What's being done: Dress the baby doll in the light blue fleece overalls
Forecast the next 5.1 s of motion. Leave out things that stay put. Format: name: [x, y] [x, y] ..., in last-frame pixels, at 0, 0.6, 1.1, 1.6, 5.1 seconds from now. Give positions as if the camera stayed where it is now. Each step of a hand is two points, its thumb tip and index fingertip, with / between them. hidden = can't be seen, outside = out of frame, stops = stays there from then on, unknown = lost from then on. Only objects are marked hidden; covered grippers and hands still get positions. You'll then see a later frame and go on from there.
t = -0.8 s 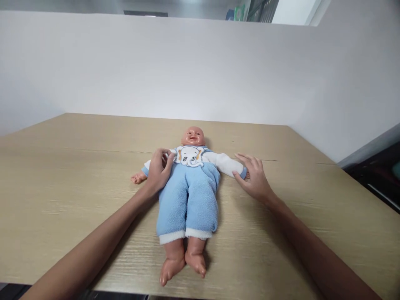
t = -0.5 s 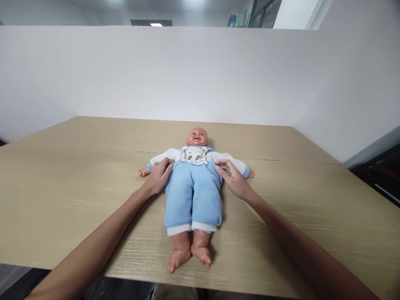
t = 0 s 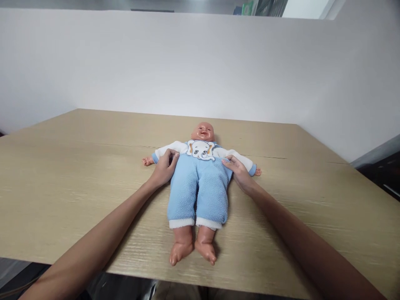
left hand: [179, 154]/[179, 157] [176, 154]/[179, 151] [233, 168]/[234, 150] [230, 155]/[231, 146] unknown
right hand: [223, 161]/[225, 163] [238, 170]/[240, 163] [242, 170]/[247, 160] [236, 176]/[240, 161] [211, 178]/[209, 174]

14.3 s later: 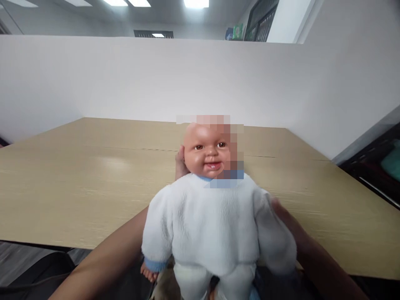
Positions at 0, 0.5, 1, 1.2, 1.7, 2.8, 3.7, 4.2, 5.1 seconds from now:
baby doll in white top: hidden [208, 182] [207, 166] [205, 161] [207, 160] [207, 167] stops
light blue fleece overalls: hidden hidden hidden hidden hidden hidden [212, 268] [228, 296] outside

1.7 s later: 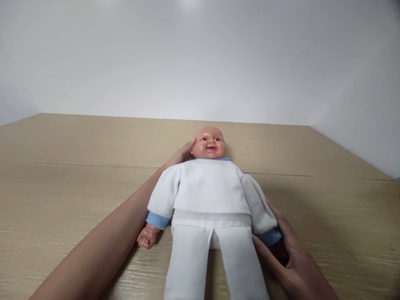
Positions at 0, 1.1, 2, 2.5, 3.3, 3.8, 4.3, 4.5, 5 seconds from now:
baby doll in white top: [211, 207] [211, 207] [221, 251] stops
left hand: [197, 139]/[211, 143] [198, 141]/[209, 144] [151, 187]/[158, 180] outside unknown

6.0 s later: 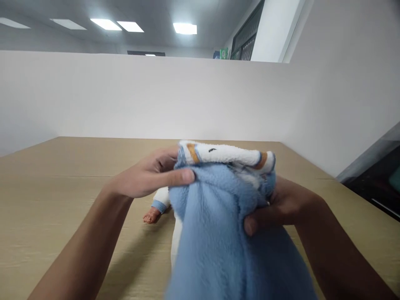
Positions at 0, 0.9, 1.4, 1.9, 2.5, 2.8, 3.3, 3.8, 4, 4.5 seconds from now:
light blue fleece overalls: [225, 221] [226, 217] [224, 209] [223, 196] [233, 183] [232, 192] [260, 193] [205, 287] [207, 290] [203, 259]
left hand: [192, 181]/[197, 176] [199, 197]/[210, 185] [201, 195]/[186, 197] [197, 218]/[199, 205] [211, 192]/[208, 176] [212, 170]/[207, 176] [256, 211]/[232, 179] [191, 281]/[186, 229] [186, 262]/[183, 228] [185, 244]/[186, 219]
right hand: [243, 242]/[204, 197] [255, 261]/[205, 208] [260, 263]/[207, 215] unknown

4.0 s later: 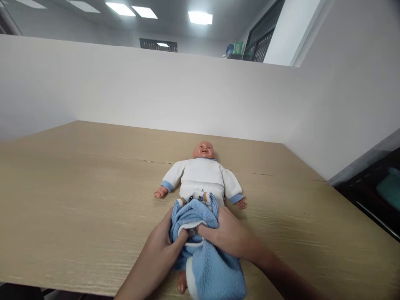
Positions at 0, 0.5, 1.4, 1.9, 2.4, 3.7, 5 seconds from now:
light blue fleece overalls: [205, 242] [203, 224] [200, 271] [199, 261] [200, 224] [212, 229] [218, 220]
left hand: [190, 223]/[188, 202] [190, 212]/[191, 196] [181, 255]/[183, 231] [187, 255]/[183, 230] [176, 218]/[179, 207] [210, 215]/[214, 203] [207, 231]/[222, 220]
right hand: [196, 225]/[193, 218] [202, 211]/[204, 210] [193, 253]/[192, 243] [196, 250]/[194, 231] [199, 224]/[205, 225] [229, 208]/[220, 208] [231, 204]/[222, 207]

